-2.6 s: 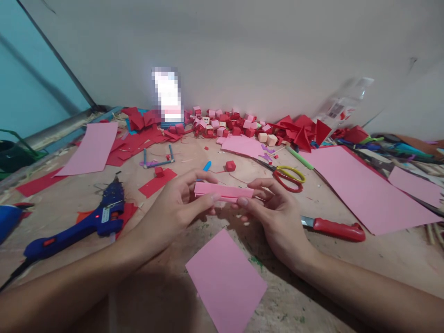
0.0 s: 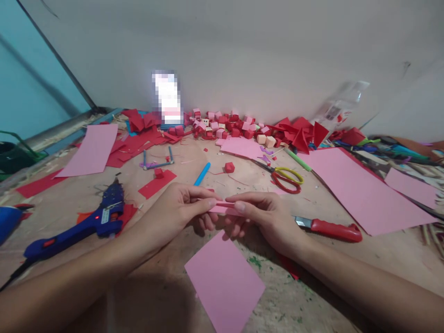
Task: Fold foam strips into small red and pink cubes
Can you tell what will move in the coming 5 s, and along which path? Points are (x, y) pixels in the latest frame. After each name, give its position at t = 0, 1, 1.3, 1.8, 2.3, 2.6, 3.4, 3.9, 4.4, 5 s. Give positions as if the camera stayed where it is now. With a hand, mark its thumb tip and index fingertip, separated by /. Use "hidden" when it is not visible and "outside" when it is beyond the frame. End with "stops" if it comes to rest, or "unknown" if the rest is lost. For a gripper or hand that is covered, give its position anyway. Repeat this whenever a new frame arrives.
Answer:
folded pink paper strip: (223, 208) (221, 211) (224, 210) (227, 210) (228, 210) (233, 221) (226, 208) (224, 208) (224, 214) (227, 219)
left hand: (222, 202)/(223, 210) (222, 202)/(215, 226) (223, 212)/(226, 209) (217, 216)/(221, 221) (219, 214)/(220, 220) (217, 232)/(222, 231) (226, 207)/(226, 214) (221, 205)/(225, 206) (216, 211)/(219, 220) (221, 217)/(219, 234)
right hand: (231, 202)/(221, 205) (227, 205)/(225, 220) (228, 204)/(227, 225) (229, 203)/(227, 221) (227, 205)/(223, 222) (224, 211)/(229, 232) (228, 216)/(214, 211) (233, 213)/(220, 217) (235, 218)/(226, 225) (231, 222)/(224, 231)

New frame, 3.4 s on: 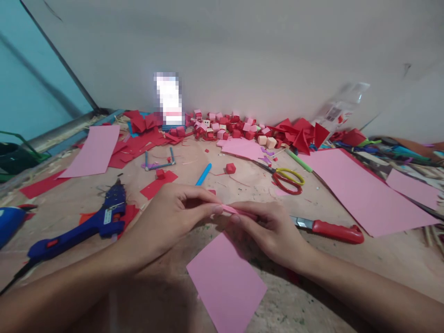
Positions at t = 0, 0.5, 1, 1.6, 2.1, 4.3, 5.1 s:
folded pink paper strip: (228, 209) (226, 209) (226, 215) (229, 220) (229, 221) (231, 211) (229, 211)
left hand: (228, 208)/(228, 215) (222, 205)/(227, 207) (218, 212)/(220, 221) (222, 218)/(221, 235) (224, 219)/(224, 235) unknown
right hand: (230, 217)/(216, 212) (235, 214)/(222, 218) (236, 219)/(228, 226) (233, 223)/(226, 232) (235, 225)/(229, 235) (237, 216)/(228, 222) (236, 216)/(226, 220)

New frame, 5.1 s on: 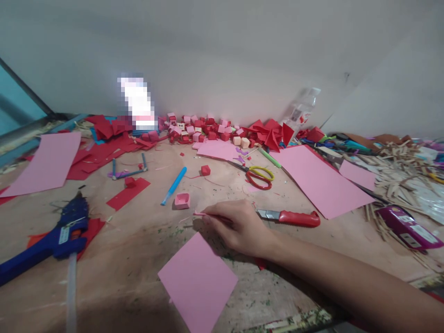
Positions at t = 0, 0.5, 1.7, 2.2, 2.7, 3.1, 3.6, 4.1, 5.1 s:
right hand: (206, 218)/(199, 223) (209, 220)/(206, 232) (208, 215)/(201, 223) (207, 215)/(201, 223) (205, 215)/(199, 224) (204, 221)/(197, 232) (199, 226)/(199, 239) (209, 222)/(203, 228) (208, 224)/(202, 233)

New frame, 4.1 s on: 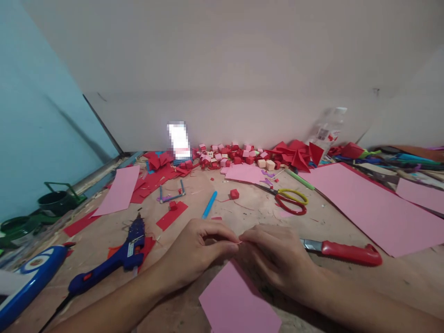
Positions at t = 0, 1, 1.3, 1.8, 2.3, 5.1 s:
left hand: (238, 248)/(242, 253) (238, 244)/(243, 248) (236, 245)/(242, 248) (238, 242)/(242, 250) (246, 256)/(241, 261) unknown
right hand: (245, 246)/(240, 251) (245, 248)/(239, 256) (244, 248)/(241, 249) (249, 243)/(244, 247) (246, 251)/(243, 257) (234, 249)/(237, 255)

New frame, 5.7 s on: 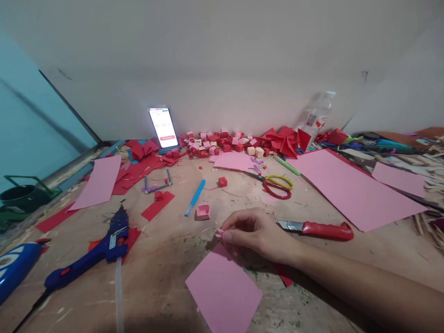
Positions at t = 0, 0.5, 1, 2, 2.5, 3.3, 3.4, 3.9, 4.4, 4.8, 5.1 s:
right hand: (216, 236)/(221, 241) (215, 232)/(220, 244) (214, 232)/(217, 249) (218, 236)/(221, 242) (220, 237)/(220, 244) (222, 238)/(211, 243) (223, 236)/(212, 242) (227, 238)/(215, 236) (224, 236)/(219, 237) (226, 238)/(222, 244) (225, 240)/(223, 243)

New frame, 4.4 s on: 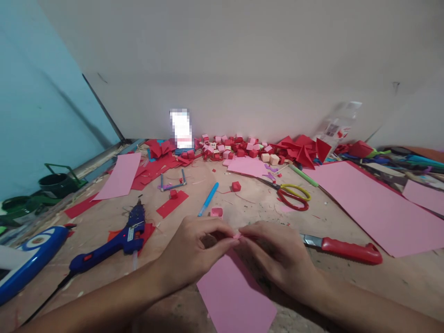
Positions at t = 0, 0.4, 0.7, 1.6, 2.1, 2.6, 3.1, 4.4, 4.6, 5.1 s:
folded pink paper strip: (237, 236) (237, 240) (237, 243) (237, 250) (237, 250) (233, 246) (236, 244) (242, 244) (242, 244) (238, 242)
left hand: (237, 238)/(239, 245) (238, 244)/(237, 252) (237, 244)/(241, 253) (238, 254)/(242, 257) (239, 253)/(239, 259) (237, 250)/(233, 258) (238, 249)/(236, 248) (233, 244)/(229, 257) (236, 246)/(237, 253) (230, 242)/(235, 251)
right hand: (241, 241)/(235, 241) (243, 243)/(238, 249) (242, 244)/(238, 248) (241, 249)/(240, 253) (240, 249)/(236, 252) (246, 254)/(232, 252) (242, 247)/(234, 255) (233, 248)/(239, 255) (233, 251)/(240, 256) (237, 243)/(239, 254)

